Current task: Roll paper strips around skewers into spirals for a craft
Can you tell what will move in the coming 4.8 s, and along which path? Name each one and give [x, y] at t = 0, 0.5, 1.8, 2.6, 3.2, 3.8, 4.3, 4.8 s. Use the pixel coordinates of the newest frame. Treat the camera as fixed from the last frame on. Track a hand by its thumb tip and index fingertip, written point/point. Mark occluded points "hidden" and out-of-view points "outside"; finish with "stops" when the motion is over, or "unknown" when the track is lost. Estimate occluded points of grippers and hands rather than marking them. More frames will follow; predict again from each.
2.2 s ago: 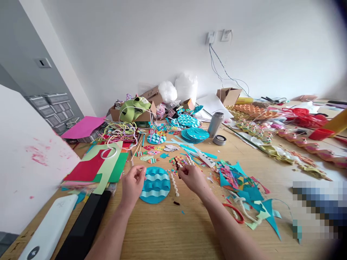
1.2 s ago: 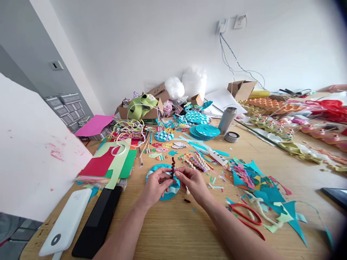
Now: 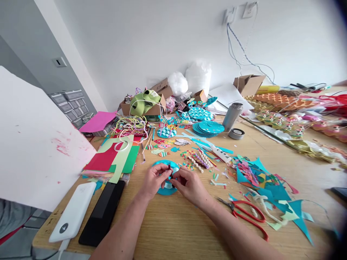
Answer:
dark brown spiral paper strip: [170, 172] [174, 188] [172, 188] [172, 188] [170, 173] [171, 176] [175, 176] [176, 183]
left hand: [171, 171]/[172, 171] [179, 179]/[180, 181] [178, 179]/[175, 183] [179, 180]/[176, 184] [171, 171]/[171, 171] [168, 169]/[170, 167] [168, 179]/[169, 179] [166, 195]/[168, 197]
right hand: [171, 179]/[174, 183] [179, 172]/[179, 176] [178, 174]/[176, 175] [177, 172]/[177, 175] [171, 183]/[173, 184] [172, 186]/[175, 189] [173, 184]/[176, 186] [174, 190]/[174, 194]

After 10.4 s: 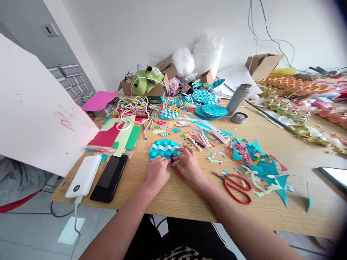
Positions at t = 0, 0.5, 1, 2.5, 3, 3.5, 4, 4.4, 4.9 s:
right hand: [174, 164]/[172, 163] [172, 160]/[171, 161] [193, 144]/[189, 141] [177, 164]/[174, 166] [176, 163]/[174, 166] stops

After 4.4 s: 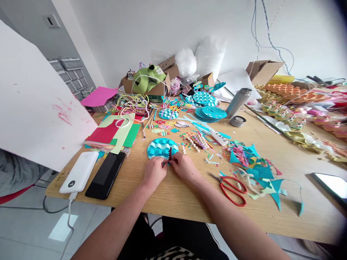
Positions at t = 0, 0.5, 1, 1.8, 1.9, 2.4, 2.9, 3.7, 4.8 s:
dark brown spiral paper strip: hidden hidden hidden hidden hidden hidden hidden [198, 135] [181, 153]
left hand: [166, 163]/[168, 164] [166, 163]/[168, 163] [166, 163]/[168, 163] [166, 163]/[168, 163] [166, 164]/[168, 163] [168, 163]/[168, 165] [168, 164]/[168, 165] [162, 158]/[159, 167] [164, 157]/[164, 154]
right hand: [172, 161]/[171, 165] [172, 161]/[171, 163] [172, 161]/[171, 164] [173, 162]/[170, 165] [172, 163]/[170, 165] [170, 158]/[170, 162] [177, 153]/[175, 154] [200, 139]/[198, 141] [185, 160]/[184, 163]

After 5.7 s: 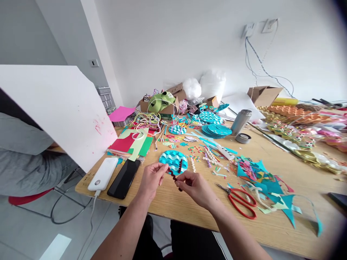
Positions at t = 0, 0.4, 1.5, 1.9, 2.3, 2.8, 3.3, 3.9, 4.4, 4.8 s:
dark brown spiral paper strip: [175, 178] [174, 178] [175, 187] [169, 179] [173, 170] [172, 166] [171, 159] [168, 162] stops
left hand: [169, 165]/[170, 171] [168, 165]/[169, 169] [177, 180]/[177, 181] [170, 172]/[169, 173] [168, 175]/[168, 172] [169, 182]/[171, 182] [160, 167]/[163, 166] stops
right hand: [177, 181]/[176, 187] [175, 183]/[176, 188] [174, 171]/[179, 180] [169, 187]/[172, 189] [170, 178]/[173, 185] [168, 178]/[172, 182] [169, 168]/[169, 171] stops

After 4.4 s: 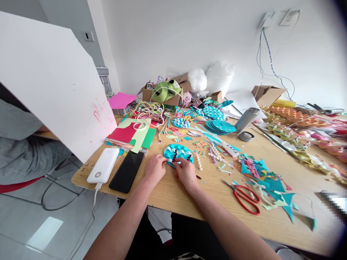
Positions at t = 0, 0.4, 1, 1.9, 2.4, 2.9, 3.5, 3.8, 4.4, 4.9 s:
left hand: [165, 162]/[169, 162] [164, 162]/[169, 162] [164, 162]/[168, 162] [173, 158]/[174, 158] stops

